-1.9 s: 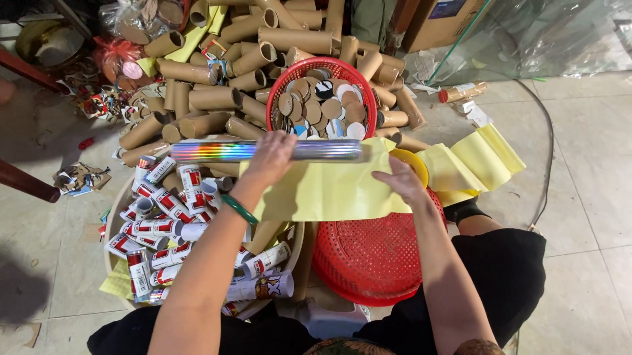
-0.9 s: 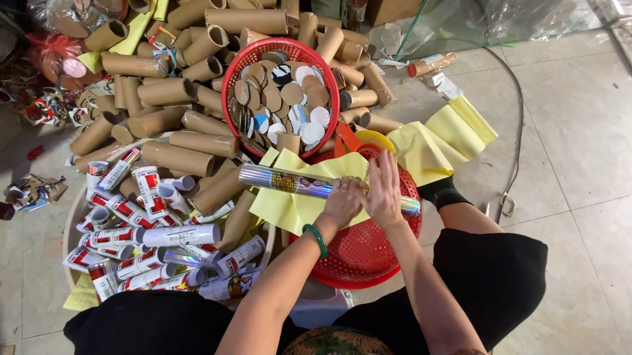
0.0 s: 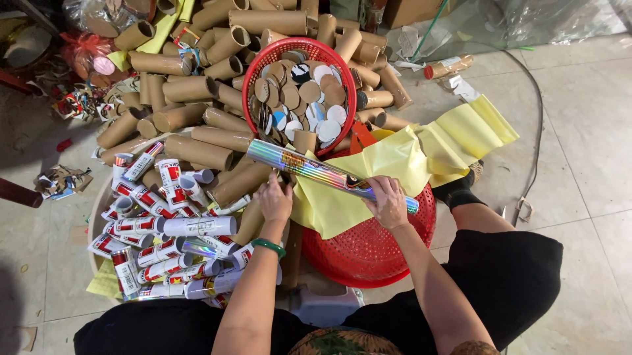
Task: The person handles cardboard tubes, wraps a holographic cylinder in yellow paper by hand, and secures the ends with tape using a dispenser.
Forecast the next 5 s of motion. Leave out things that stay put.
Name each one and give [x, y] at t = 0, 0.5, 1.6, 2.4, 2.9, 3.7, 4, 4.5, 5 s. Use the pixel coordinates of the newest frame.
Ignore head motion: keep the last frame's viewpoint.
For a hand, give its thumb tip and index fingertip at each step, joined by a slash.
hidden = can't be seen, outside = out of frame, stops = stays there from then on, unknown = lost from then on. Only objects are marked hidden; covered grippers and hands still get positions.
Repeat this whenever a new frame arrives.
holographic cylinder: [333, 177] [333, 170] [312, 192] [315, 190] [315, 193] hidden hidden hidden hidden
yellow grid paper sheet: [355, 187] [323, 186] [314, 178] [318, 174] [321, 186] [322, 193] [320, 193] [271, 142] [241, 131]
left hand: [289, 185]/[273, 172] [227, 179]/[224, 183] [294, 206]/[314, 180] [301, 189]/[321, 177] [311, 205]/[315, 188] [305, 207]/[312, 192] [337, 217]/[324, 209] [318, 169]/[309, 161] [287, 147]/[276, 142]
right hand: [365, 203]/[368, 180] [365, 200]/[371, 178] [348, 207]/[346, 182] [368, 175]/[371, 161] [343, 199]/[347, 194] [340, 215]/[338, 190] [338, 218]/[334, 189] [315, 192]/[323, 174] [301, 180]/[307, 152]

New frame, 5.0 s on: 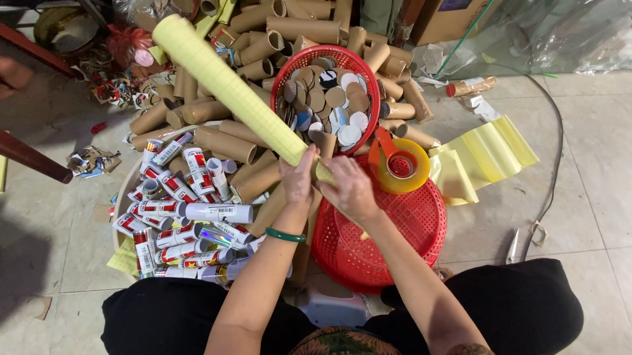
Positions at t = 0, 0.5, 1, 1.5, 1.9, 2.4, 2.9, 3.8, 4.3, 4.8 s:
yellow grid paper sheet: [272, 128] [277, 119] [259, 113] [219, 119] [211, 127] [217, 140] [247, 145] [235, 138] [189, 115] [174, 115]
small yellow paper scrap: hidden hidden hidden hidden [337, 186] [376, 188] [357, 197] [321, 215] stops
left hand: [312, 147]/[301, 142] [311, 144]/[311, 137] [271, 114]/[276, 111] [237, 117]/[242, 119] [217, 118]/[222, 123] [202, 125]/[210, 127] [217, 125]/[226, 129] [236, 128]/[242, 133] [225, 116]/[225, 118] [227, 123]/[216, 121]
right hand: [323, 179]/[331, 153] [316, 180]/[323, 152] [329, 199]/[314, 185] [319, 199]/[328, 173] [348, 183]/[344, 166] [384, 173]/[376, 169] [333, 177]/[340, 146] [343, 179]/[344, 170] [327, 168]/[331, 158] [325, 161]/[337, 144]

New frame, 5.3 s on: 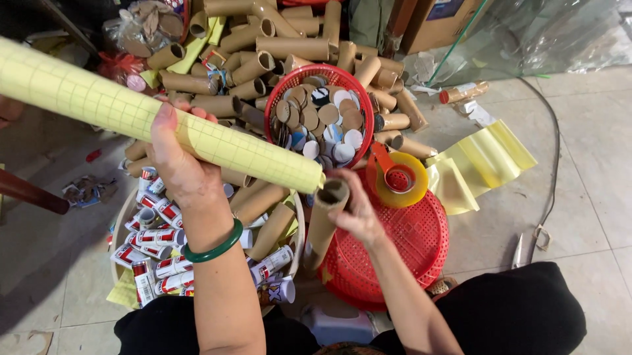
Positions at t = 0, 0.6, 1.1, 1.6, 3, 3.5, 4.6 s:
yellow grid paper sheet: [163, 123] [234, 107] [301, 103] [382, 118] [335, 106] [326, 203] [333, 259]
long brown cardboard tube: [323, 225] [319, 250] [313, 257] [312, 258] [317, 257] [321, 264] [334, 276]
left hand: [167, 110]/[168, 102] [266, 120]/[259, 96] [333, 170]/[334, 131] [367, 203]/[356, 128] [349, 213]/[339, 164] [340, 251]/[331, 198] [354, 291]/[335, 237]
right hand: [331, 214]/[332, 171] [324, 245]/[314, 194] [296, 242]/[301, 198] [296, 245]/[294, 208] [325, 244]/[324, 191] [328, 261]/[317, 219] [346, 288]/[344, 235]

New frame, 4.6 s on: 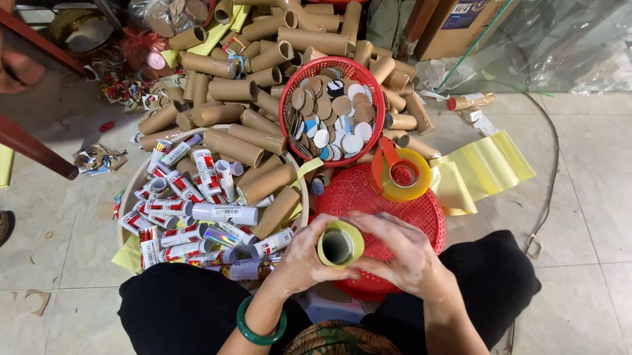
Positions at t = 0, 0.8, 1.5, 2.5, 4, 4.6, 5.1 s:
yellow grid paper sheet: [340, 244] [335, 225] [337, 221] [339, 249] [351, 229] hidden hidden
long brown cardboard tube: [338, 261] [329, 236] [334, 234] [335, 264] [338, 232] [321, 225] [320, 226]
orange tape dispenser with tape roll: [401, 173] [401, 173] [398, 172] [366, 176] [385, 154] [378, 160] [399, 185]
left hand: [356, 278]/[342, 226] [348, 246]/[330, 213] [353, 244]/[325, 226] [351, 270]/[342, 228] [321, 147]/[324, 137] [335, 240]/[335, 195] [329, 230]/[327, 176]
right hand: [351, 270]/[355, 217] [334, 245]/[340, 220] [367, 179]/[393, 157] [366, 212]/[378, 161] [380, 187]/[398, 147] [381, 200]/[392, 153] [427, 224]/[421, 171]

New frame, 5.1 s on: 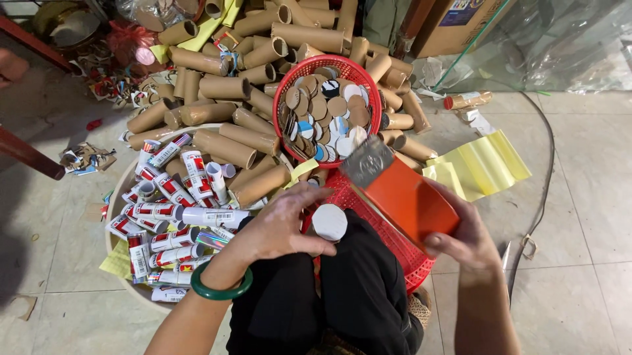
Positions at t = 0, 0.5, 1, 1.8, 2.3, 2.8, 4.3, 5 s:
long brown cardboard tube: [320, 240] [331, 249] [331, 249] [331, 249] [331, 249] [331, 249] [331, 249] [329, 255]
orange tape dispenser with tape roll: [403, 197] [418, 220] [420, 238] [493, 272] [441, 248] [448, 244] [424, 239] [436, 228]
white cardboard disc: [329, 222] [342, 229] [342, 229] [342, 229] [342, 229] [342, 229] [336, 233] [322, 240]
left hand: [330, 246]/[327, 188] [349, 172]/[357, 174] [354, 184]/[364, 182] [259, 185]/[264, 188] [292, 216]/[292, 218] [275, 221]/[272, 221] [357, 236]/[333, 210] [317, 268]/[343, 231]
right hand: [432, 239]/[425, 183] [454, 269]/[432, 200] [459, 287]/[435, 211] [545, 301]/[483, 239] [462, 272]/[427, 225] [469, 267]/[428, 221] [412, 300]/[393, 237] [447, 259]/[440, 200]

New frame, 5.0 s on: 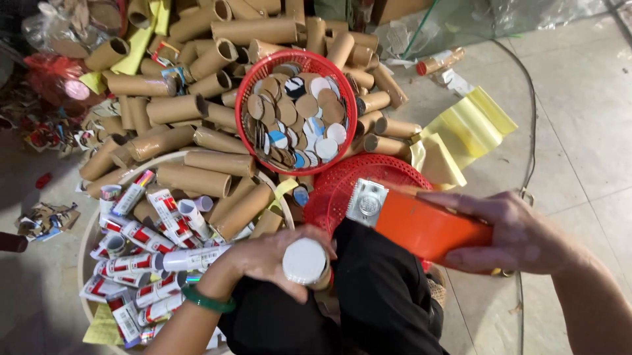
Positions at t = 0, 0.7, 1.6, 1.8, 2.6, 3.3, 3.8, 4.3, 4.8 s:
long brown cardboard tube: [316, 276] [318, 293] [318, 293] [318, 293] [318, 293] [342, 285] [361, 273] stops
orange tape dispenser with tape roll: [423, 224] [415, 227] [382, 211] [395, 209] [407, 226] [444, 237] [450, 239] [462, 247] [436, 258]
white cardboard disc: [304, 261] [316, 285] [316, 285] [316, 285] [316, 285] [341, 278] [360, 261] stops
left hand: [305, 296]/[326, 241] [337, 265]/[340, 261] [345, 206]/[351, 208] [334, 187]/[340, 186] [334, 252]/[331, 257] [357, 312]/[357, 262] [382, 279]/[359, 231] [381, 288]/[372, 216] [358, 203]/[369, 199]
right hand: [441, 258]/[422, 191] [447, 270]/[407, 196] [387, 264]/[342, 231] [399, 286]/[357, 223] [421, 277]/[401, 202] [462, 285]/[452, 211] [466, 289]/[464, 212] [487, 294]/[474, 222] [471, 314]/[452, 228]

